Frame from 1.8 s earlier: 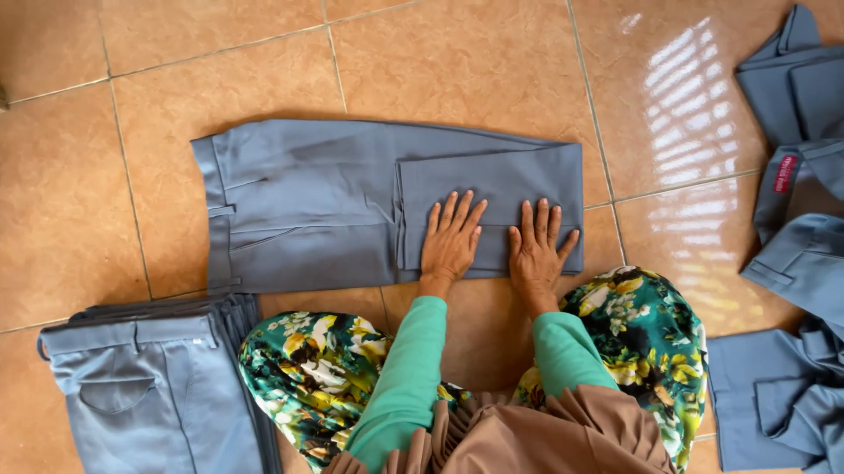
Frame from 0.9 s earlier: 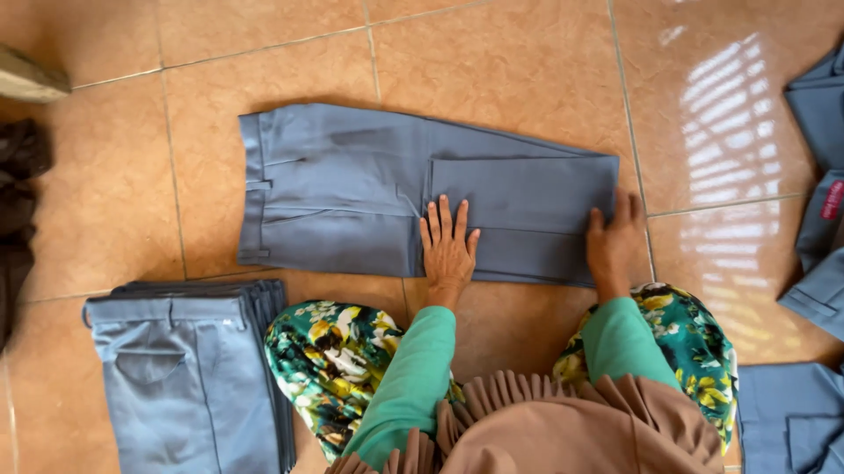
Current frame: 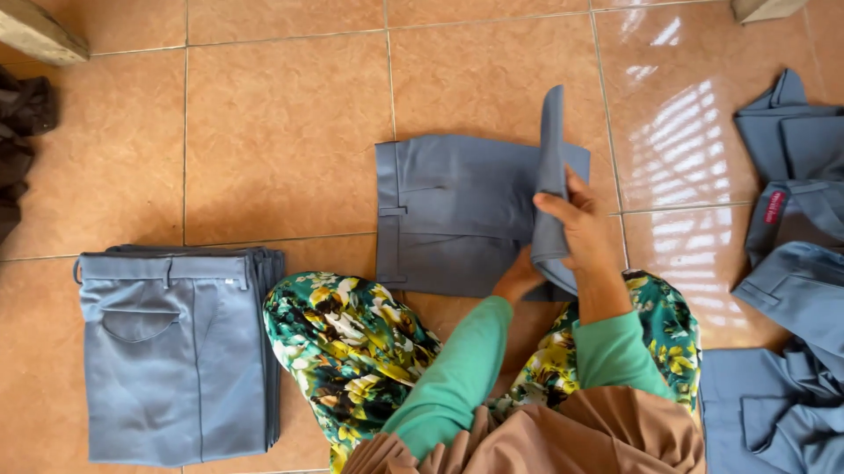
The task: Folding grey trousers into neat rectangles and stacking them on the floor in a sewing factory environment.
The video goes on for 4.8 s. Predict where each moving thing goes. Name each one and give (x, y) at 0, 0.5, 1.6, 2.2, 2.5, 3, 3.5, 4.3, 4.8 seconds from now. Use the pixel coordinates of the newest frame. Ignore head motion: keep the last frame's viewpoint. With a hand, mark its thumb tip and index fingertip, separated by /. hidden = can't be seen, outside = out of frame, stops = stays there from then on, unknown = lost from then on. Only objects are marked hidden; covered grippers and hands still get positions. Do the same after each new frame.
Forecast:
grey trousers: (494, 215) (477, 217) (471, 210) (469, 207) (469, 207) (469, 207) (469, 207) (469, 207) (474, 215)
left hand: (542, 240)/(543, 225) (426, 223)/(411, 227) (391, 249)/(374, 228) (469, 230)/(464, 205) (422, 217)/(405, 197) (442, 198)/(430, 175) (458, 176)/(457, 151) (433, 229)/(424, 206) (419, 250)/(383, 242)
right hand: (536, 199)/(549, 165) (450, 239)/(448, 215) (511, 238)/(522, 213) (480, 231)/(484, 205) (514, 225)/(523, 201) (501, 198)/(505, 175) (495, 170)/(500, 147) (500, 225)/(505, 200) (468, 295)/(486, 241)

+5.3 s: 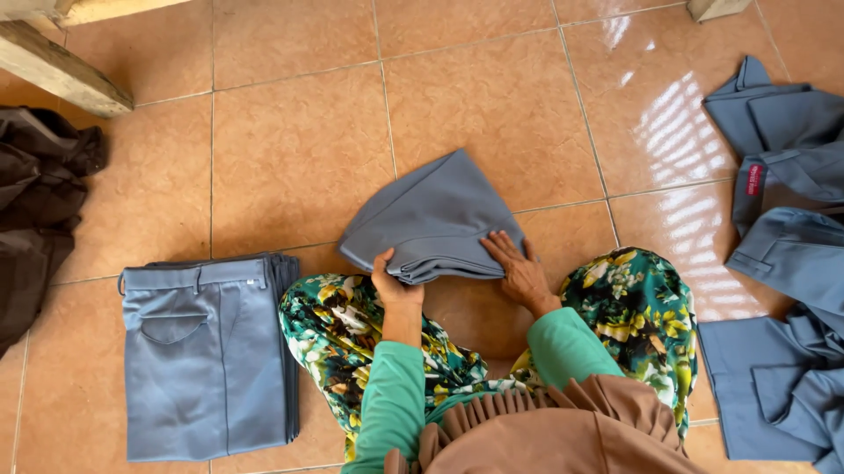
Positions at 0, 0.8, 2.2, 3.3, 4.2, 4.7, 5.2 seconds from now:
grey trousers: (435, 221) (469, 187) (479, 207) (479, 207) (473, 211) (458, 239) (295, 229)
left hand: (390, 246)/(397, 238) (454, 216)/(452, 240) (488, 199)/(480, 174) (475, 209)/(471, 185) (492, 269)/(495, 287) (436, 282)/(424, 280) (230, 300)/(219, 282)
right hand: (512, 275)/(481, 238) (501, 243)/(507, 229) (496, 189)/(505, 169) (501, 189)/(510, 169) (519, 243)/(555, 221) (520, 212)/(527, 210) (326, 158)/(328, 141)

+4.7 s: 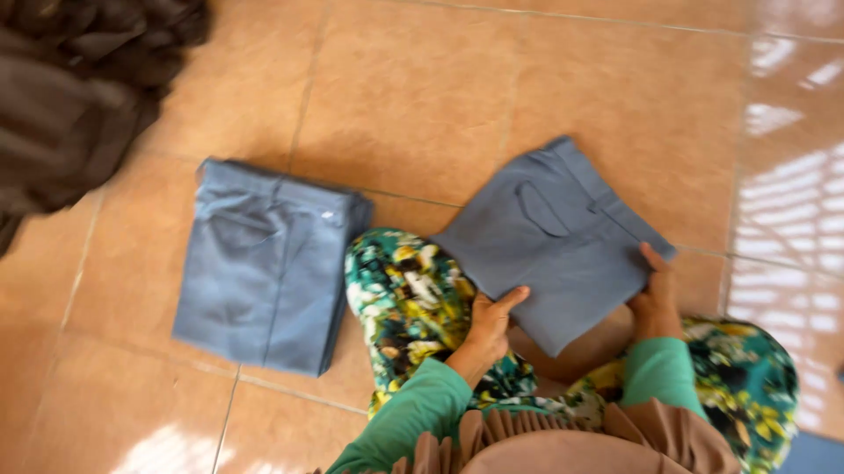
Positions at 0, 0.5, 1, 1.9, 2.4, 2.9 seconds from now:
grey trousers: (554, 242) (412, 185) (267, 274) (265, 271) stops
left hand: (531, 286)/(513, 277) (338, 244)/(325, 217) (262, 355)/(235, 354) (252, 346)/(184, 354) (312, 228)/(290, 206) (323, 220)/(300, 196)
right hand: (639, 239)/(641, 237) (483, 121)/(488, 101) (316, 238)/(340, 207) (317, 228)/(337, 191) (318, 224)/(302, 197) (330, 217)/(320, 186)

